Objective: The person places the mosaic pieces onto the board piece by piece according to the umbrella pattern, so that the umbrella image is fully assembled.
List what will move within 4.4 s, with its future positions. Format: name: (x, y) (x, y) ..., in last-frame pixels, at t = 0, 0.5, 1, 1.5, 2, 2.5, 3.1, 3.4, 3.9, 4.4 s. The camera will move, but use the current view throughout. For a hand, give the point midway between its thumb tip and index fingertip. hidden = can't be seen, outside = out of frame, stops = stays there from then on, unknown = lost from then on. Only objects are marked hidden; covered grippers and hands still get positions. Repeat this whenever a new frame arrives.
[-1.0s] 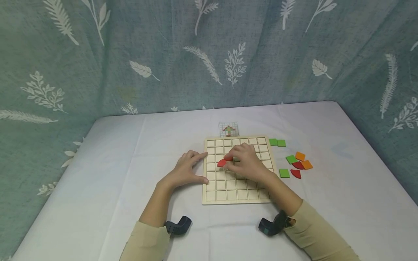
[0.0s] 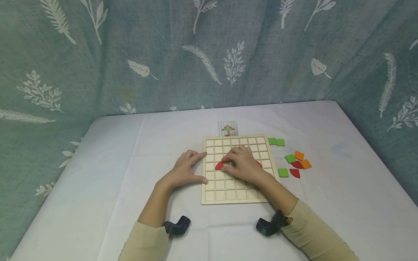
right hand: (214, 165) (218, 168) (225, 168) (236, 168) (246, 169) (262, 170) (282, 170) (286, 172) (286, 177) (283, 180)

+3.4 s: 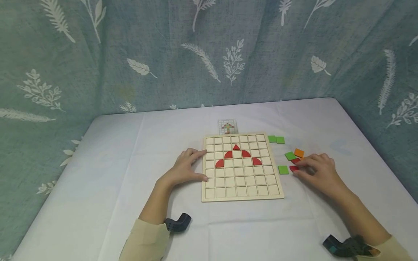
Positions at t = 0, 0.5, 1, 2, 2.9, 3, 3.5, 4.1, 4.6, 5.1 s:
red quarter-circle tile: (295, 169) (293, 174) (290, 176) (269, 175) (248, 182) (245, 183) (233, 190) stops
right hand: (286, 170) (286, 175) (283, 178) (261, 179) (240, 184) (237, 185) (226, 192) (225, 193) (231, 190) (240, 185)

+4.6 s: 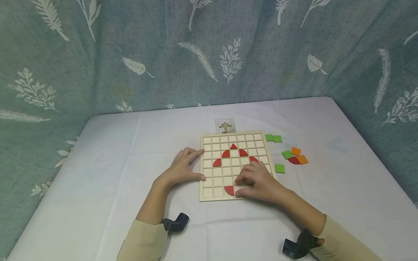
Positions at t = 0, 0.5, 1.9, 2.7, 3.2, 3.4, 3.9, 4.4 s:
red quarter-circle tile: (294, 160) (294, 160) hidden (294, 159) (293, 160) (293, 162) (288, 164) (283, 165)
right hand: (229, 189) (238, 185) (269, 172) (285, 162) (285, 161) (284, 162) (279, 164) (274, 166)

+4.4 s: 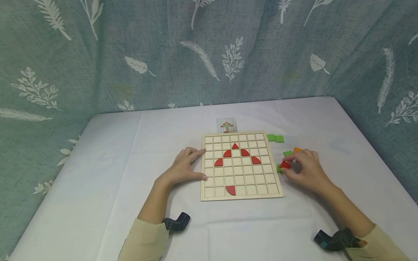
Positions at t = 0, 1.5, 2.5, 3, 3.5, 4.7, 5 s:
red quarter-circle tile: (285, 165) (251, 179) (241, 189) stops
right hand: (275, 166) (241, 179) (231, 189) (231, 190) (233, 189) (236, 188) (240, 186)

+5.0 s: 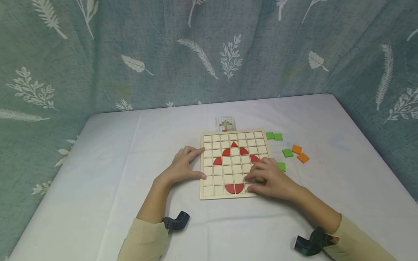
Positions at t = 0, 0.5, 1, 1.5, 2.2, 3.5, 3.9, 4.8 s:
green square tile: (281, 166) (281, 166) (281, 166) (281, 167) (281, 166) (264, 155) (256, 154) (239, 150)
right hand: (239, 184) (248, 180) (261, 175) (270, 169) (272, 168) (256, 158) (248, 155) (230, 151)

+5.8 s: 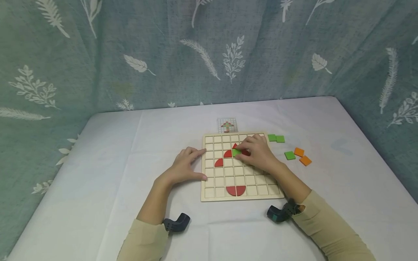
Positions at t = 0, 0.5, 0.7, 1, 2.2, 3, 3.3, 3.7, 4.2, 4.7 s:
green square tile: (280, 138) (280, 138) (280, 138) (280, 138) (280, 138) (280, 139) (282, 143) (279, 144) (272, 147) (261, 148)
right hand: (228, 153) (232, 152) (237, 149) (243, 147) (272, 137) (272, 140) (273, 143) (271, 144) (263, 146) (251, 149)

